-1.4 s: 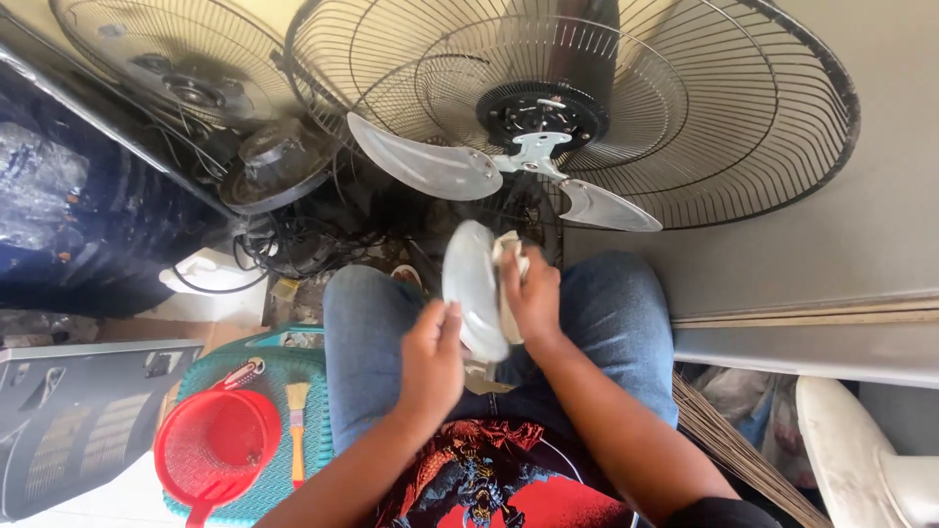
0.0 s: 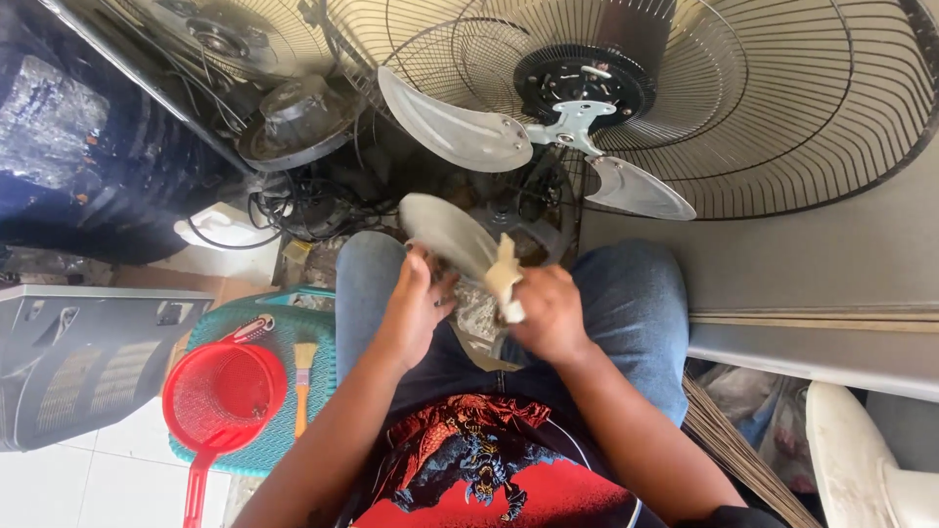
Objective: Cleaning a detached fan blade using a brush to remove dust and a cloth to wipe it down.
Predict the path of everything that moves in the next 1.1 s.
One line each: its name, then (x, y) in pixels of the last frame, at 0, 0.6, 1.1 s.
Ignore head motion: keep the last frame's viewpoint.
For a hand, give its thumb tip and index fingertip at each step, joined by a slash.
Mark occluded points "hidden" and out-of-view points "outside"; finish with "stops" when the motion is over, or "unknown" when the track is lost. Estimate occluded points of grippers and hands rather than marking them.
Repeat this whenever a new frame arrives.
detached gray fan blade: (452, 239) (469, 283) (471, 267)
beige wiping cloth: (505, 279) (525, 258) (494, 265)
left hand: (421, 250)/(426, 244) (456, 267)/(456, 253) (449, 238)/(454, 238)
right hand: (496, 300)/(511, 296) (538, 265)/(539, 243) (484, 293)/(492, 274)

